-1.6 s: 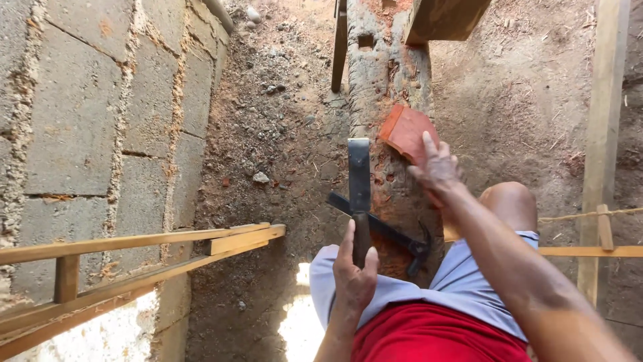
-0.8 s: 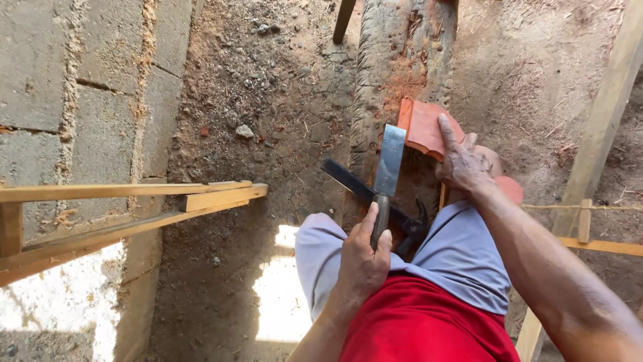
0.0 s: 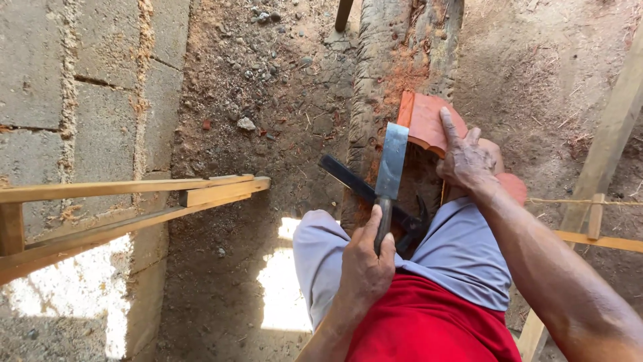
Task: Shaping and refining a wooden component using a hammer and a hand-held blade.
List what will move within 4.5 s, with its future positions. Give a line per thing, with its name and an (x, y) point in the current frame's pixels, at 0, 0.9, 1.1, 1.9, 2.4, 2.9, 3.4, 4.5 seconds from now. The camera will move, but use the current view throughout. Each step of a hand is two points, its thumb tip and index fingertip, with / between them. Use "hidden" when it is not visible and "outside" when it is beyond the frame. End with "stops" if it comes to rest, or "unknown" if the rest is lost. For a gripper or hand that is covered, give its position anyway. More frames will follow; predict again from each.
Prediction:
wide chisel with wooden handle: (387, 190) (392, 168) (396, 150) (399, 139) (387, 186) (395, 166) (392, 164) (382, 149)
left hand: (389, 236)/(375, 205) (394, 208)/(381, 179) (397, 188)/(386, 161) (399, 175)/(387, 150) (386, 229)/(374, 199) (394, 204)/(383, 176) (394, 207)/(381, 179) (388, 183)/(375, 157)

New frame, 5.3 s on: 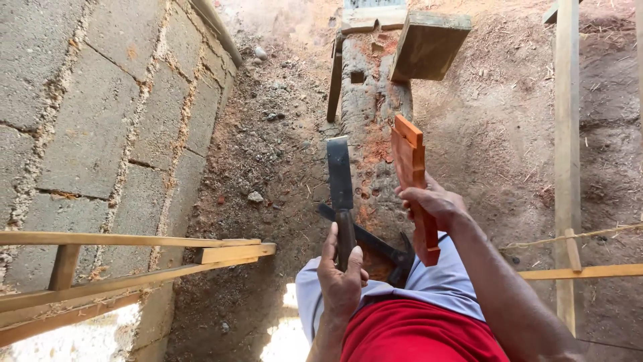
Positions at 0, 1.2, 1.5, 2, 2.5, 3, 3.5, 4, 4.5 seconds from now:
wide chisel with wooden handle: (343, 204) (357, 225) (368, 223) (370, 224) (382, 221) (385, 213) stops
curved reddish wooden piece: (416, 189) (449, 173) (446, 174) (444, 172) (445, 170) (450, 170) (451, 169) (451, 169) (456, 173)
left hand: (357, 249)/(336, 223) (362, 269)/(343, 240) (370, 264)/(355, 237) (371, 264)/(357, 237) (383, 262)/(370, 234) (383, 251)/(373, 225) (387, 252)/(376, 225) (386, 252)/(376, 226) (387, 246)/(377, 221)
right hand: (401, 195)/(405, 174) (417, 200)/(428, 156) (421, 211)/(424, 159) (432, 210)/(419, 157) (441, 207)/(423, 156) (444, 201)/(427, 155) (446, 197)/(430, 151) (444, 200)/(428, 154) (449, 203)/(429, 159)

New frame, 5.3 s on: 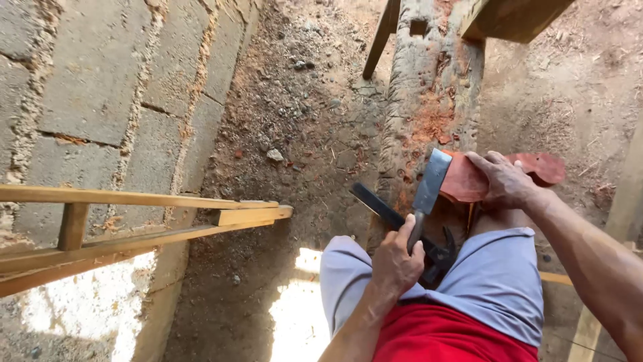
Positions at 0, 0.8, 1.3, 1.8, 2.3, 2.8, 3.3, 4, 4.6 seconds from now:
wide chisel with wooden handle: (424, 205) (364, 191) (359, 198) (352, 195) (350, 193) (353, 191) (382, 190) (397, 128) (366, 135)
curved reddish wooden piece: (499, 174) (465, 168) (457, 160) (449, 154) (457, 153) (434, 153) stops
black claw hammer: (402, 225) (402, 225) (402, 225) (402, 225) (402, 225) (402, 225) (402, 225) (394, 217) (390, 268)
left hand: (419, 241)/(409, 213) (377, 241)/(356, 211) (367, 239)/(354, 210) (362, 237)/(350, 207) (357, 233)/(351, 204) (358, 231)/(353, 202) (374, 201)/(388, 187) (412, 222)/(414, 212) (404, 261)/(408, 237)
right hand: (480, 196)/(468, 149) (460, 198)/(455, 144) (457, 191)/(433, 146) (413, 192)/(414, 166) (438, 197)/(431, 138) (425, 198)/(409, 144) (410, 237)/(379, 157) (373, 110)/(402, 95) (330, 121)/(352, 124)

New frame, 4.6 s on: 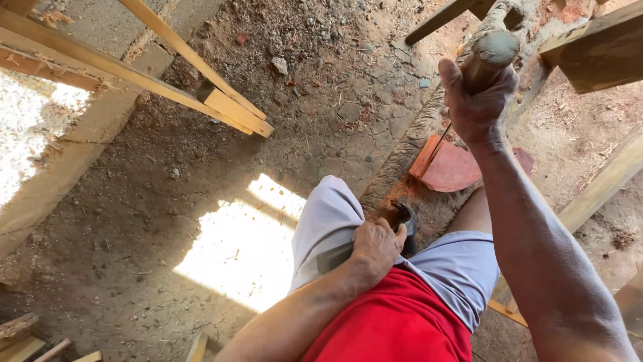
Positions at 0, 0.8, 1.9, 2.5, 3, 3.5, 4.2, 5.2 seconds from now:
wide chisel with wooden handle: (465, 101) (467, 100) (468, 103) (487, 109) (486, 118) (497, 101) (482, 110) (484, 120)
black claw hammer: (370, 244) (373, 244) (374, 237) (474, 88) (467, 77) (399, 136) (390, 159) (481, 82)
left hand: (388, 244)/(401, 225) (389, 242)/(405, 223) (386, 238)/(401, 219) (478, 121)/(489, 62) (470, 125)/(486, 68) (407, 159)/(397, 111) (399, 180)/(392, 130) (477, 132)/(497, 77)
right hand: (443, 62)/(455, 82) (446, 65)/(458, 83) (448, 67)/(465, 79) (481, 84)/(503, 77) (476, 94)/(496, 89) (495, 59)/(509, 67) (462, 77)/(476, 99) (462, 104)/(476, 96)

